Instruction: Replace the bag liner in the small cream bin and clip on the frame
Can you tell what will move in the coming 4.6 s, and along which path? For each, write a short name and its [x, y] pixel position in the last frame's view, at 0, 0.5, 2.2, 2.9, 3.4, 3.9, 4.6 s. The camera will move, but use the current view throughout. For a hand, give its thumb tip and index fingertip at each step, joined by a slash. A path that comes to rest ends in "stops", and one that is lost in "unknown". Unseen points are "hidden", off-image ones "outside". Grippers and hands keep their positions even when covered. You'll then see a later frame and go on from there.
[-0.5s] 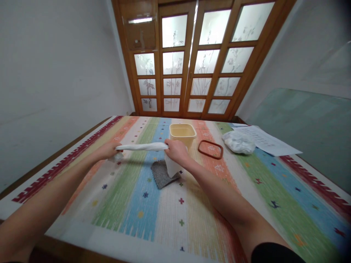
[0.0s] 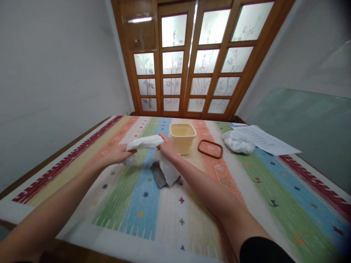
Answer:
grey cloth: [160, 176] [160, 176] [131, 148] [136, 149] [127, 144] stops
white plastic bag: [147, 142] [149, 151] [132, 136] [134, 135] [127, 134] [135, 135] [128, 133]
knotted white plastic bag: [239, 142] [239, 142] [239, 142] [239, 142] [235, 139] [229, 142] [221, 147]
left hand: [136, 153]/[136, 153] [149, 158]/[150, 155] [122, 142]/[123, 139] [130, 142]/[127, 143] [121, 141]/[118, 141] [135, 137]/[135, 132] [162, 142]/[164, 137]
right hand: [156, 144]/[154, 142] [152, 134]/[150, 134] [132, 158]/[130, 149] [189, 161]/[186, 163] [240, 138]/[244, 134] unknown

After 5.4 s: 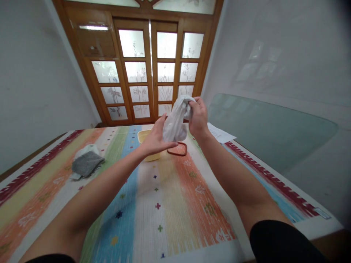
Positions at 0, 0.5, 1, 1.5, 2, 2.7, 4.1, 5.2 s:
knotted white plastic bag: [177, 121] [151, 119] [148, 122] [152, 127] [152, 131] [149, 133] [153, 137] [153, 137]
left hand: [175, 144]/[168, 116] [140, 121]/[142, 121] unknown
right hand: [190, 100]/[188, 104] [166, 101]/[162, 104] [152, 116]/[152, 117] [156, 121]/[155, 124] [157, 122]/[157, 126] [147, 126]/[146, 130] [155, 130]/[159, 132] [152, 136]/[151, 134]

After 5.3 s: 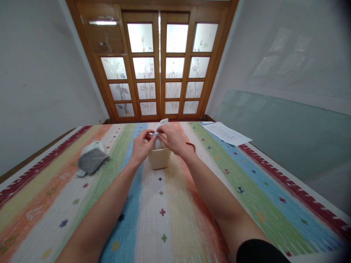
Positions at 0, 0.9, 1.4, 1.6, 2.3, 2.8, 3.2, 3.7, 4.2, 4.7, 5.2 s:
knotted white plastic bag: [159, 137] [157, 138] [158, 139] [158, 139] [160, 138] [158, 140] [164, 136] [167, 134] [157, 134] [157, 136] [153, 140]
left hand: [156, 137]/[155, 133] [147, 133]/[147, 135] [156, 139]/[156, 136] [157, 140]/[156, 138] [153, 141]/[155, 139] [153, 139]/[157, 138] [153, 144]/[160, 144] [148, 143]/[154, 144] [135, 133]/[133, 132] [140, 135]/[136, 130] [138, 133]/[136, 131]
right hand: [159, 135]/[158, 134] [166, 131]/[165, 130] [160, 134]/[157, 134] [162, 132]/[160, 132] [167, 129]/[166, 130] [161, 134]/[157, 132] [169, 127]/[169, 128] [178, 121]/[174, 127] [181, 119]/[180, 122] [184, 114]/[181, 116] [164, 139]/[165, 141]

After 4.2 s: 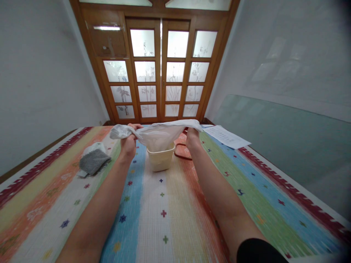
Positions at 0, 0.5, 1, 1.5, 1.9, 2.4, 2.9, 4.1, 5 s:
knotted white plastic bag: [160, 136] [160, 137] [155, 141] [159, 138] [163, 142] [161, 137] [166, 138] [161, 150] [158, 150]
left hand: [138, 134]/[136, 134] [143, 136]/[139, 132] [141, 134]/[139, 133] [145, 133]/[144, 127] [151, 138]/[153, 138] [132, 135]/[129, 141] [160, 147]/[164, 140] [151, 140]/[151, 142] unknown
right hand: [183, 122]/[182, 125] [187, 117]/[184, 119] [166, 141]/[167, 143] [166, 129]/[170, 139] [169, 124]/[169, 135] [195, 124]/[194, 125] [192, 118]/[190, 118] [168, 154]/[164, 157] [171, 132]/[161, 136]

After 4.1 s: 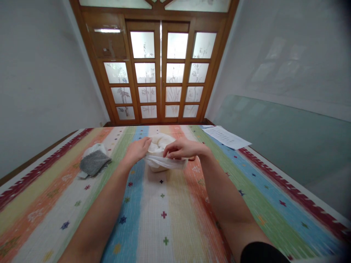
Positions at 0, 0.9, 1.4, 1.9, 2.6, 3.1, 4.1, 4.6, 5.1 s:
small cream bin: [160, 160] [158, 154] stops
right hand: [168, 155]/[164, 157] [171, 133]/[161, 137] [166, 155]/[169, 140] [158, 163]/[161, 148] stops

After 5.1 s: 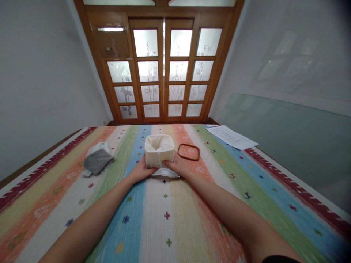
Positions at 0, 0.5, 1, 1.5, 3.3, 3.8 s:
knotted white plastic bag: [160, 151] [160, 151] [158, 152] [152, 156] stops
small cream bin: [160, 154] [160, 154] [158, 155] [153, 158] stops
left hand: [157, 168]/[153, 153] [157, 168]/[153, 154] [155, 169]/[152, 153] [142, 142]/[143, 142] [147, 157]/[152, 158] unknown

